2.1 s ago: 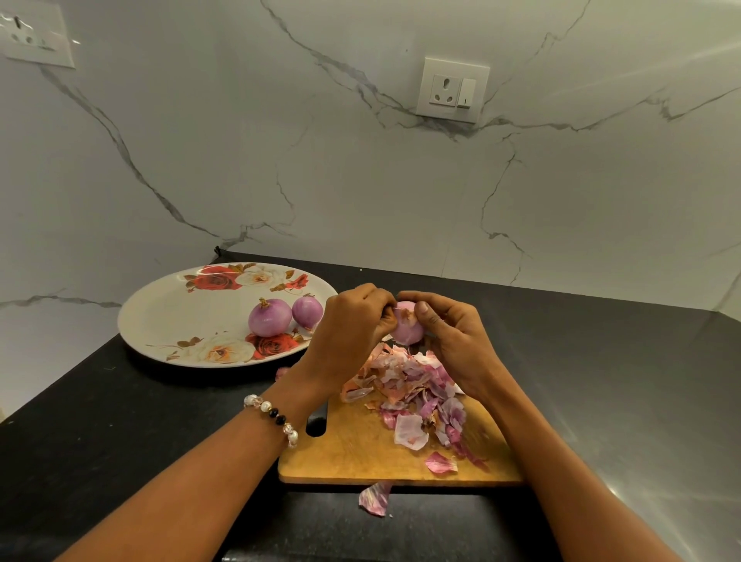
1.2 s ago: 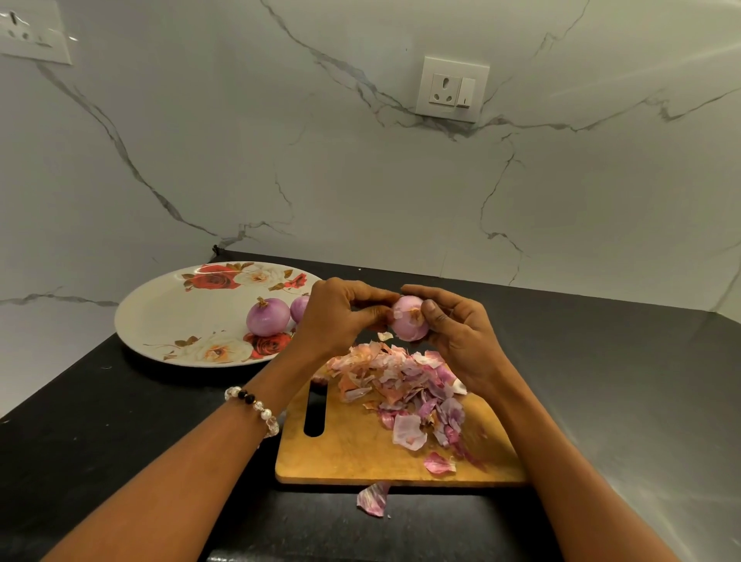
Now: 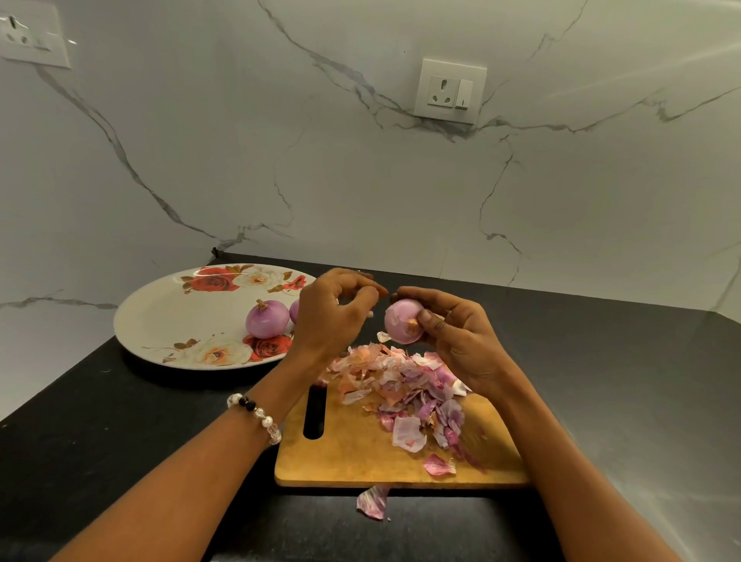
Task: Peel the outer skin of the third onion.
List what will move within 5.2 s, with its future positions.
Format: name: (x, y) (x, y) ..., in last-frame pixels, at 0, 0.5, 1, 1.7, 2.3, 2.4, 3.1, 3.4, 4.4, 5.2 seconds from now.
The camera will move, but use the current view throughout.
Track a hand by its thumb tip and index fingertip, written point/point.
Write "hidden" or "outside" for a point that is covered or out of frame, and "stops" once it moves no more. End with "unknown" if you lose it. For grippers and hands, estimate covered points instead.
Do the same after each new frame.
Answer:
small red onion: (404, 321) (405, 321) (413, 323) (405, 323) (431, 307) (428, 312) (415, 326) (407, 321) (418, 314) (413, 332)
left hand: (372, 281)/(379, 284) (384, 302)/(389, 289) (388, 312)/(393, 299) (381, 305)/(387, 294) (399, 308)/(405, 295) (400, 310)/(402, 286) (402, 319)/(403, 309) (397, 312)/(392, 304) (374, 298)/(386, 292) (401, 319)/(406, 303)
right hand: (419, 312)/(403, 293) (422, 310)/(405, 294) (433, 306)/(410, 290) (425, 301)/(402, 289) (449, 285)/(429, 280) (445, 288)/(426, 282) (425, 304)/(410, 298) (414, 311)/(405, 293) (432, 304)/(416, 285) (422, 315)/(406, 298)

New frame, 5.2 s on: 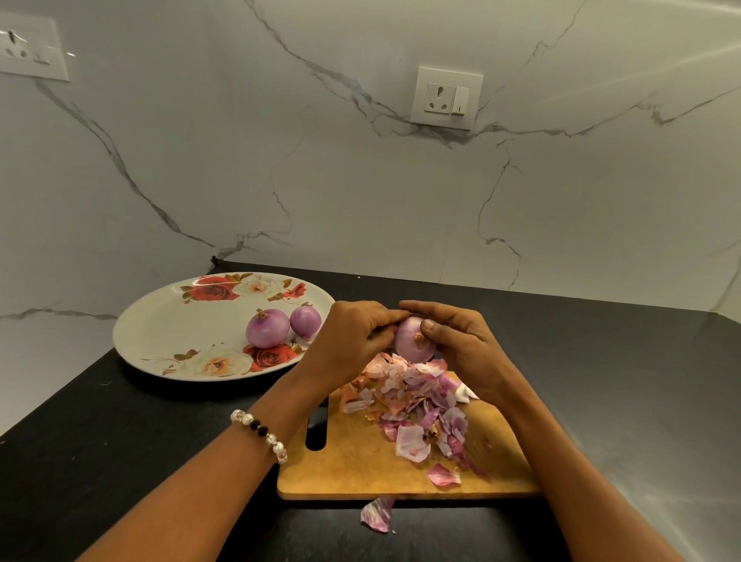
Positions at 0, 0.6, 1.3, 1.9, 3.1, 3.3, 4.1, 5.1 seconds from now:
small red onion: (415, 340) (411, 333) (424, 329) (420, 335) (423, 339) (422, 342) (438, 319) (421, 344)
left hand: (402, 326)/(407, 310) (386, 310)/(395, 299) (401, 322)/(404, 307) (399, 326)/(403, 314) (415, 332)/(415, 313) (420, 338)/(417, 324) (397, 306)/(397, 302) (413, 337)/(412, 312)
right hand: (423, 322)/(406, 305) (424, 318)/(406, 301) (431, 315)/(425, 284) (423, 322)/(418, 289) (420, 320)/(420, 291) (416, 323)/(418, 293) (444, 304)/(440, 286) (416, 326)/(412, 302)

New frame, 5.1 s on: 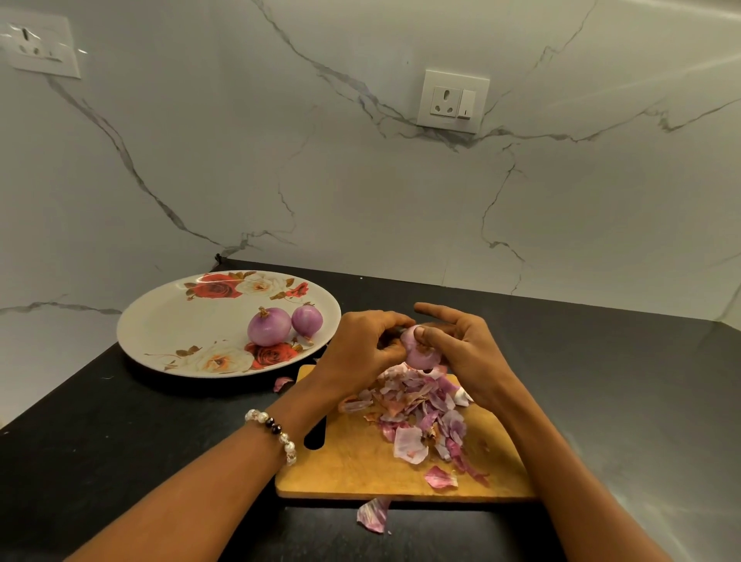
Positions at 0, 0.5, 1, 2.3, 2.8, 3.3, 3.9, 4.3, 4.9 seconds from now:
small red onion: (421, 346) (432, 336) (430, 337) (437, 332) (432, 337) (423, 338) (415, 344) (416, 343) (414, 334)
left hand: (414, 340)/(413, 315) (417, 327)/(415, 308) (409, 329)/(412, 315) (422, 330)/(419, 311) (426, 332)/(418, 347) (419, 337)/(414, 310) (407, 335)/(408, 327) (402, 349)/(401, 333) (396, 318)/(393, 316)
right hand: (417, 328)/(414, 304) (440, 317)/(425, 297) (438, 318)/(421, 299) (446, 313)/(428, 298) (440, 314)/(429, 300) (430, 316)/(416, 313) (403, 366)/(401, 319) (403, 365)/(402, 317) (400, 357)/(406, 307)

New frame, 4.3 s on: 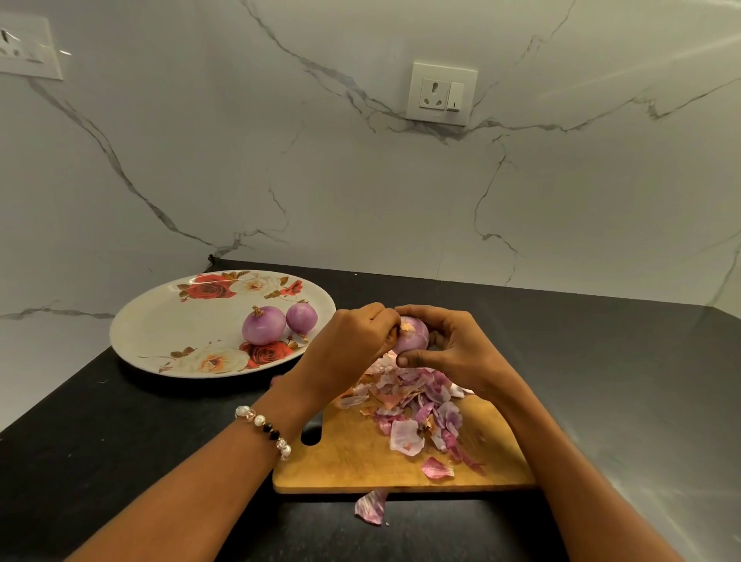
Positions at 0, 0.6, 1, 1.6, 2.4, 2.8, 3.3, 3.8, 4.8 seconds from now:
small red onion: (410, 336) (407, 327) (407, 332) (403, 336) (403, 325) (422, 304) (418, 315) (404, 341) (415, 326)
left hand: (397, 343)/(394, 327) (390, 312)/(387, 310) (384, 309)/(385, 307) (392, 328)/(396, 320) (373, 296)/(371, 295) (377, 302)/(377, 294) (397, 310)/(392, 289) (393, 330)/(395, 315) (393, 313)/(395, 300)
right hand: (398, 358)/(396, 311) (395, 351)/(399, 301) (398, 353)/(400, 304) (396, 357)/(394, 310) (392, 348)/(396, 297) (421, 327)/(422, 280) (414, 338)/(415, 291) (407, 358)/(392, 314) (414, 340)/(413, 301)

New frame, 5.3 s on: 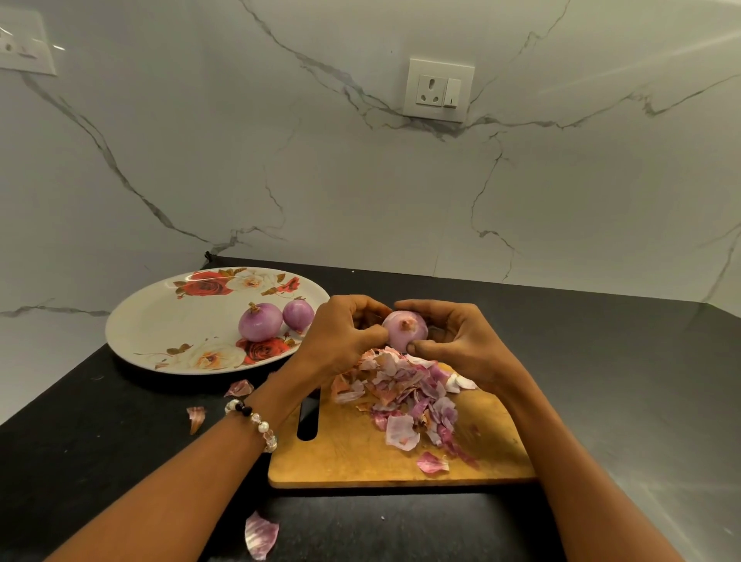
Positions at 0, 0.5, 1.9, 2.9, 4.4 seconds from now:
small red onion: (404, 331) (418, 313) (406, 332) (403, 325) (408, 330)
right hand: (406, 347)/(399, 306) (433, 320)/(411, 305) (401, 350)/(396, 306) (407, 336)/(405, 298) (413, 338)/(405, 303)

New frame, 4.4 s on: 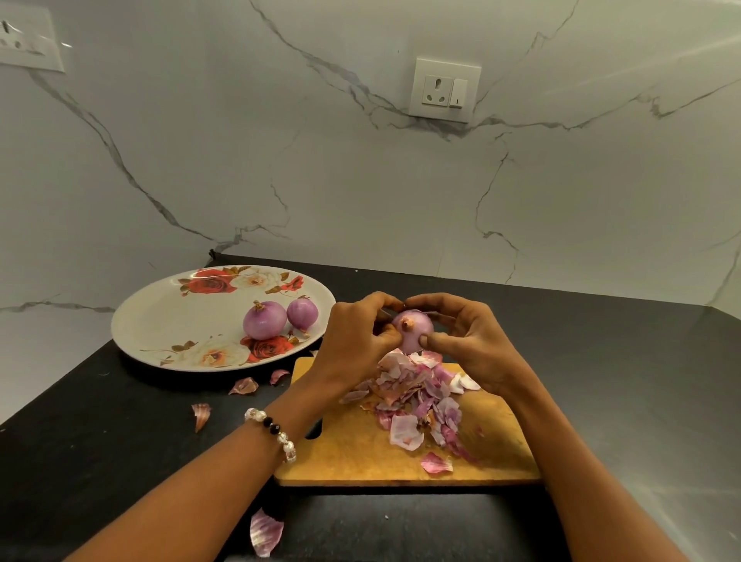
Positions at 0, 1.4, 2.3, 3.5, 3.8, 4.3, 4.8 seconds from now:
small red onion: (412, 330) (412, 335) (418, 318) (418, 314) (416, 322) (418, 313) (415, 314)
pale piece of onion skin: hidden hidden (389, 308) (386, 321) (384, 323) (371, 306) (381, 317)
left hand: (403, 320)/(400, 297) (400, 326)/(405, 312) (388, 309)/(397, 285) (399, 312)/(397, 292) (393, 310)/(392, 302) (378, 292)/(376, 285) (408, 314)/(396, 291)
right hand: (418, 338)/(410, 303) (406, 350)/(400, 311) (418, 332)/(417, 296) (426, 313)/(420, 289) (409, 340)/(413, 300) (425, 321)/(417, 280) (422, 317)/(414, 283)

